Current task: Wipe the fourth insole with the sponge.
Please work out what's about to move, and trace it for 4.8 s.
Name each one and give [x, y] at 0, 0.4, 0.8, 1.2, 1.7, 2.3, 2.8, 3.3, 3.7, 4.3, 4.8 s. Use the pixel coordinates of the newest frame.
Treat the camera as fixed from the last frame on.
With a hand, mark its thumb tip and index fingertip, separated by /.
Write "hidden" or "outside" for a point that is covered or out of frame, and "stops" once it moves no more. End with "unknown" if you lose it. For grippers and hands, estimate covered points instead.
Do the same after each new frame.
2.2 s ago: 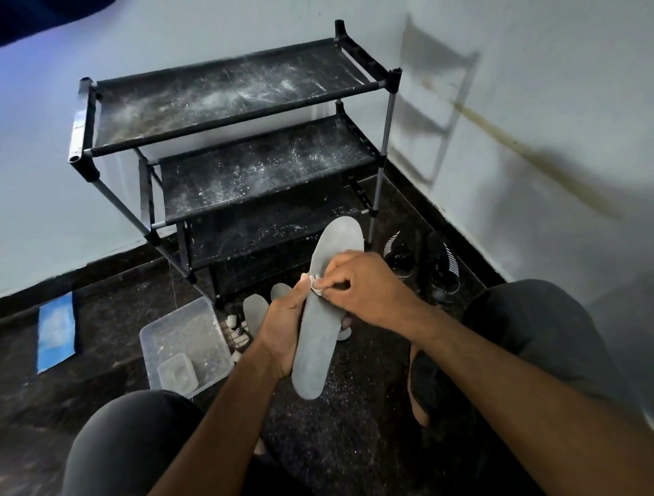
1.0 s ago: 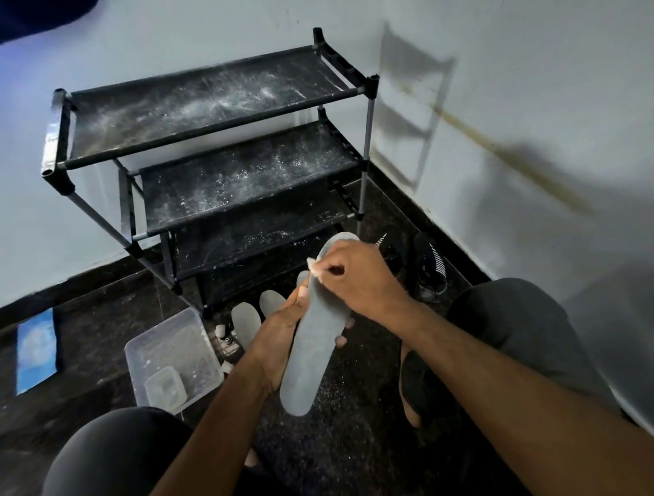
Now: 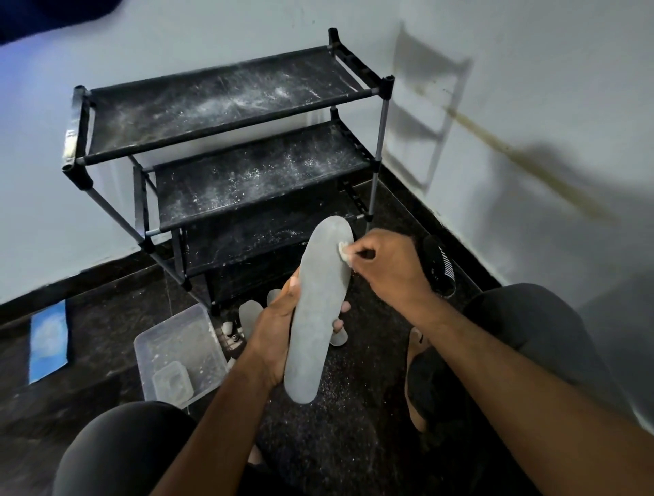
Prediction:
grey insole: [318, 307] [326, 315] [330, 321] [330, 320] [326, 322] [326, 321] [323, 320] [321, 319] [315, 310] [315, 304] [307, 297]
small white sponge: [344, 251] [358, 235] [347, 238] [342, 247] [319, 271] [341, 251] [317, 277] [318, 273] [314, 285] [326, 274] [299, 324]
left hand: [309, 277]/[329, 269] [317, 283]/[340, 273] [323, 286]/[351, 283] [324, 287]/[351, 284] [324, 286]/[349, 293] [327, 290]/[347, 284] [319, 282]/[345, 282] [322, 286]/[344, 281] [307, 278]/[333, 278] [292, 275]/[333, 290] [289, 275]/[326, 287]
right hand: [344, 252]/[345, 252] [361, 234]/[358, 233] [350, 244]/[344, 243] [348, 252]/[342, 246] [322, 270]/[323, 274] [352, 251]/[343, 239] [328, 274]/[320, 275] [327, 271]/[321, 267] [320, 285]/[313, 277] [330, 272]/[325, 262] [303, 322]/[294, 319]

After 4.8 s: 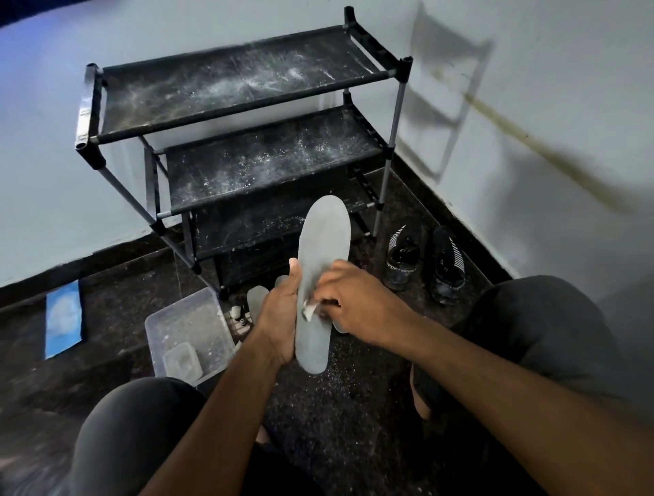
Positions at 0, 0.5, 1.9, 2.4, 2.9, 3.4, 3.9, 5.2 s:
grey insole: [318, 282] [317, 278] [307, 268] [295, 273] [296, 270] [295, 268] [313, 275] [307, 277]
small white sponge: [310, 309] [313, 277] [299, 307] [304, 344] [305, 320] [309, 300] [323, 271] [305, 310]
left hand: [300, 260]/[337, 273] [291, 257]/[330, 267] [279, 256]/[319, 263] [264, 258]/[313, 268] [267, 258]/[315, 266] [261, 257]/[306, 261] [286, 260]/[330, 268] [284, 258]/[323, 268]
right hand: [314, 306]/[304, 303] [319, 279]/[311, 268] [300, 310]/[298, 306] [305, 342]/[299, 336] [309, 323]/[302, 313] [310, 306]/[307, 297] [326, 272]/[324, 264] [310, 314]/[307, 305]

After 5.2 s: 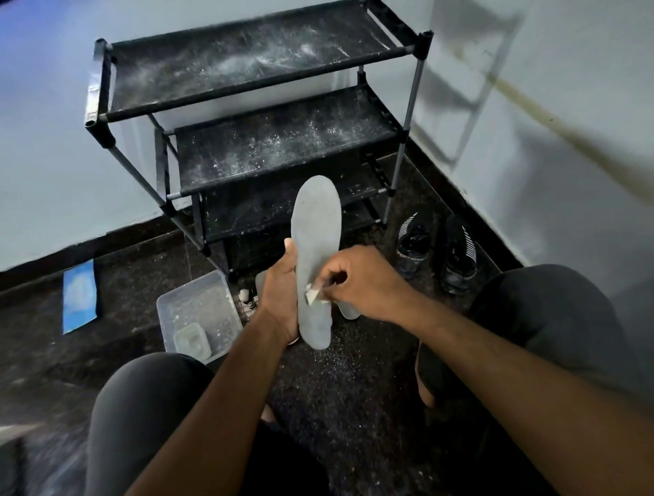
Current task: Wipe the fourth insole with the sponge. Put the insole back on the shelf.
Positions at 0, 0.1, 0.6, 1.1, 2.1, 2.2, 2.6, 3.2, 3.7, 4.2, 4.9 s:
grey insole: [315, 262] [310, 263] [305, 263] [322, 269] [351, 276] [358, 273] [376, 267] [370, 270] stops
small white sponge: [312, 295] [317, 331] [323, 347] [361, 273] [374, 290] [381, 286] [396, 276] [374, 279] [359, 281] [285, 289] [196, 338]
left hand: [293, 242]/[332, 253] [282, 242]/[328, 252] [275, 240]/[326, 253] [294, 254]/[324, 258] [328, 271]/[341, 272] [336, 269]/[346, 272] [346, 270]/[350, 273] [350, 278]/[355, 272] [335, 281]/[340, 278] [255, 302]/[257, 303] [176, 362]/[175, 357]
right hand: [317, 299]/[314, 290] [318, 330]/[312, 319] [327, 339]/[316, 330] [358, 265]/[355, 267] [366, 281]/[373, 284] [371, 277]/[379, 276] [393, 257]/[392, 257] unknown

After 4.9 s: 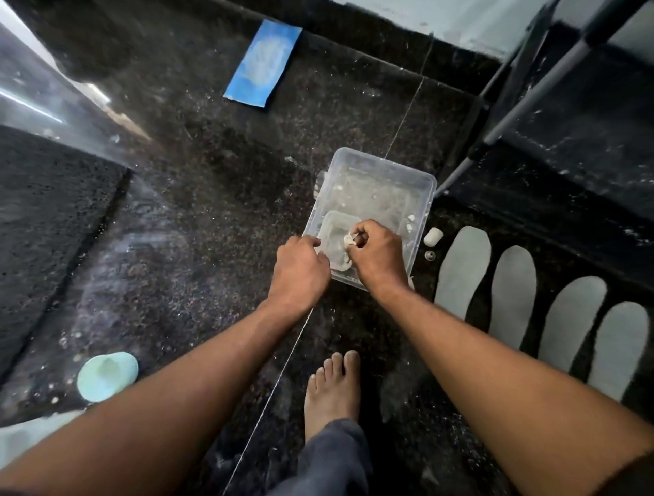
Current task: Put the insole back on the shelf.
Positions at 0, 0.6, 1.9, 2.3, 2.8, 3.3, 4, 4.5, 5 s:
grey insole: [512, 299] [512, 299] [506, 311] [502, 305] [566, 317] outside outside outside outside
grey insole: [461, 275] [461, 275] [459, 289] [463, 286] [509, 284] outside outside outside outside
small white sponge: [350, 240] [333, 253] stops
left hand: [317, 255]/[316, 242] [312, 259]/[310, 248] [442, 280]/[436, 275] [440, 274]/[437, 277] [485, 273]/[487, 276] outside outside outside outside
right hand: [352, 246]/[350, 238] [358, 259]/[356, 255] [522, 321]/[535, 321] [520, 322]/[517, 319] [596, 340]/[589, 333] outside outside outside outside

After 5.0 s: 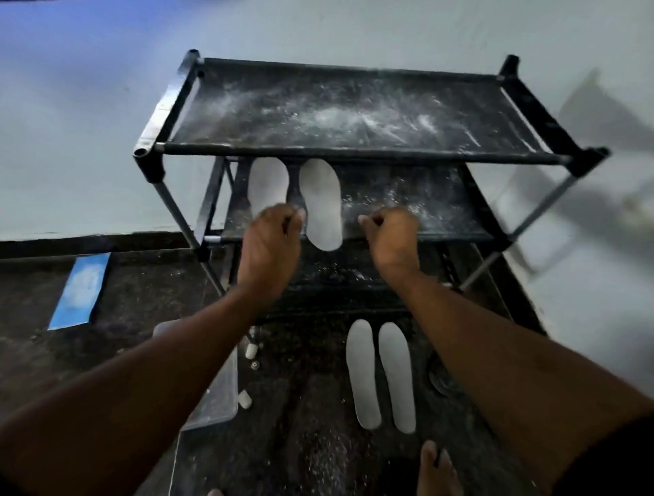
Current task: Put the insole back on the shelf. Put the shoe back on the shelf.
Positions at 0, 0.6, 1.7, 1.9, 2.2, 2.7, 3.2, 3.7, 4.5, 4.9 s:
grey insole: [399, 375] [399, 375] [397, 372] [396, 370] [395, 365] [405, 353] [450, 313] [442, 268] [432, 214] [432, 214]
grey insole: [363, 372] [363, 372] [364, 372] [358, 370] [359, 364] [354, 355] [383, 312] [384, 269] [385, 210] [385, 210]
left hand: [299, 209]/[300, 228] [352, 368]/[359, 380] [355, 383]/[353, 381] [349, 379]/[348, 376] [347, 371]/[345, 369] [341, 356]/[341, 354] [363, 321]/[362, 317] unknown
right hand: [361, 216]/[363, 227] [421, 369]/[424, 383] [409, 386]/[413, 388] [409, 386]/[410, 383] [411, 378]/[408, 377] [424, 367]/[417, 367] [471, 333]/[469, 338] unknown

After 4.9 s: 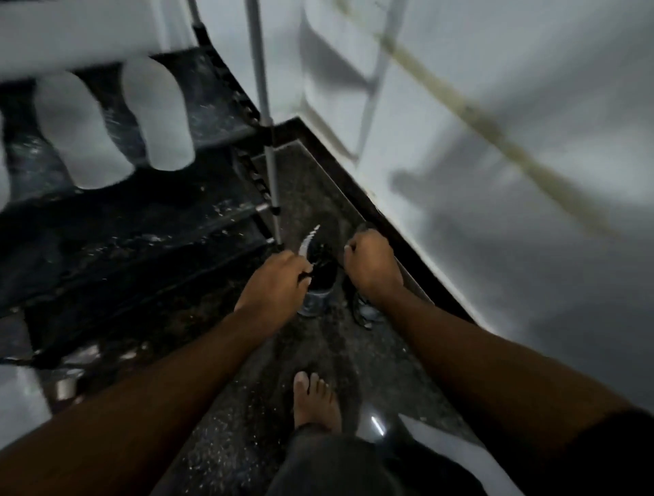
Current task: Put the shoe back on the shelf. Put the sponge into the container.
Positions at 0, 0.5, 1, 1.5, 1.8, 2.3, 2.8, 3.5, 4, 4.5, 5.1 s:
black sports shoe with white stripes: [319, 266] [318, 258] [309, 264] [288, 237] [287, 118] hidden hidden outside outside outside hidden
black sports shoe with white stripes: [366, 302] [372, 266] [368, 269] [387, 209] [460, 26] hidden hidden outside outside outside hidden
left hand: [308, 278]/[309, 270] [314, 301]/[313, 287] [304, 294]/[307, 294] [280, 292]/[294, 279] [244, 241]/[276, 204] unknown
right hand: [350, 248]/[350, 259] [362, 317]/[369, 310] [371, 303]/[370, 300] [372, 288]/[369, 283] [411, 206]/[403, 186] outside outside outside unknown

